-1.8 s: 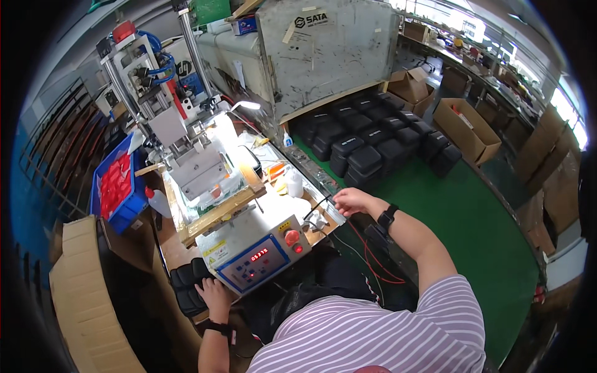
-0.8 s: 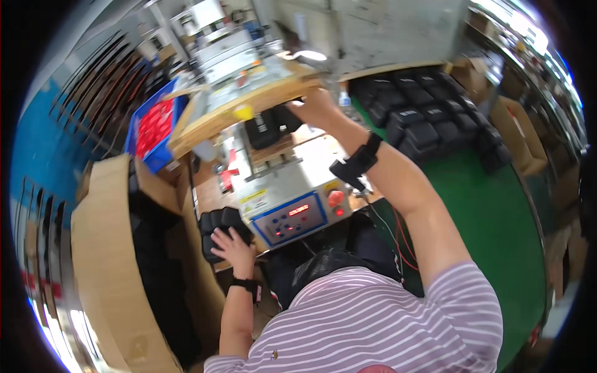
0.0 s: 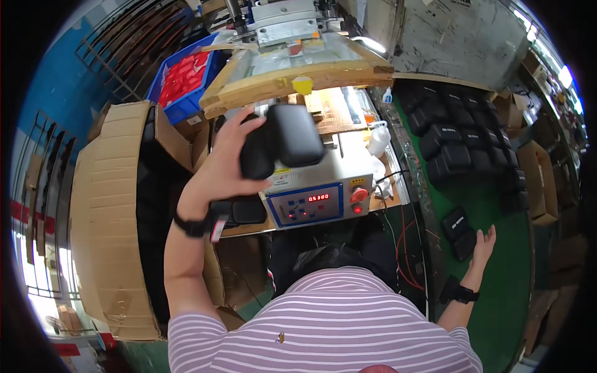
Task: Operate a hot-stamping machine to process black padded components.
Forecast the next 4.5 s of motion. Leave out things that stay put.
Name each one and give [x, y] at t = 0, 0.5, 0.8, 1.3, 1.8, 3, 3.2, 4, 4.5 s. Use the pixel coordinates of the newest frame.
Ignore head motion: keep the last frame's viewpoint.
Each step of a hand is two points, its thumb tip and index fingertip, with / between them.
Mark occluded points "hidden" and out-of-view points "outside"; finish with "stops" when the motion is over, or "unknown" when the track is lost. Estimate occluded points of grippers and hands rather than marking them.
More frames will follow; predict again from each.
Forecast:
black padded case shell: [280, 140] [331, 108] [320, 106] hidden hidden [468, 203] [461, 232] stops
black padded case shell: [248, 209] [248, 209] [248, 209] [248, 209] [248, 209] [231, 190] [234, 168] [336, 105] [324, 100]
left hand: [263, 180]/[263, 120] [325, 122]/[312, 93] [310, 148]/[320, 140] [249, 194]/[243, 183] [266, 214]/[245, 195] [234, 208]/[213, 189] [231, 198]/[211, 166] [327, 120]/[316, 90] [216, 163]/[217, 159]
right hand: [481, 232]/[492, 226] [463, 217]/[463, 208] [454, 210]/[452, 201] [449, 181]/[445, 173] [404, 132]/[400, 125] [481, 224]/[489, 214] [474, 248]/[479, 245] [475, 220]/[475, 212] [464, 184]/[462, 176]

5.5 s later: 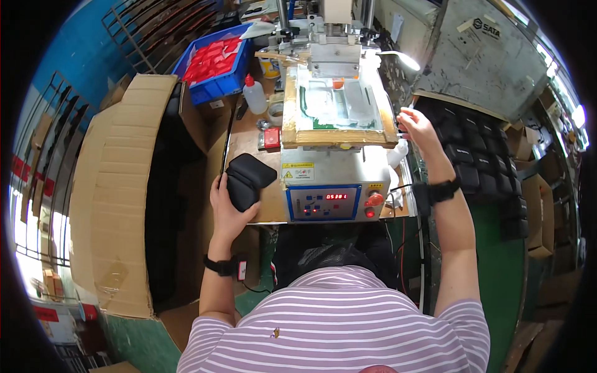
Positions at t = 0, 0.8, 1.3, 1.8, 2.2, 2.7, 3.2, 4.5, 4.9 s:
black padded case shell: hidden [463, 138] [490, 230] [467, 248] [467, 248] [467, 248] [467, 248] hidden hidden
black padded case shell: [248, 180] [347, 114] [366, 107] [363, 107] [361, 106] [360, 106] [359, 106] [468, 248] [468, 248]
black padded case shell: hidden [240, 192] [240, 192] [240, 192] [240, 192] [242, 184] [303, 144] [361, 105] [360, 105]
left hand: [255, 205]/[223, 175] [334, 138]/[338, 84] [347, 133]/[353, 102] [269, 128]/[269, 108] [254, 192]/[225, 180] [253, 195]/[221, 173] [289, 185]/[276, 118] [268, 133]/[262, 111] [255, 197]/[225, 186]
right hand: [399, 116]/[398, 111] [487, 156]/[490, 143] [499, 250]/[505, 244] [473, 273]/[479, 269] [478, 213]/[483, 205] [418, 137]/[418, 127] [385, 98]/[392, 85] [480, 265]/[490, 264] [477, 203]/[484, 194]

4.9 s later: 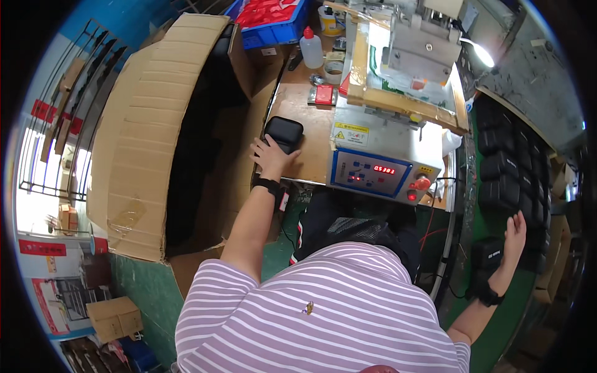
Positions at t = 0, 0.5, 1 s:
black padded case shell: [280, 142] [293, 127] [396, 123]
left hand: [296, 151]/[266, 134] [296, 151]/[266, 117] [352, 161]/[372, 85]
right hand: [512, 222]/[519, 215] [475, 131]/[477, 123] [453, 90]/[462, 78]

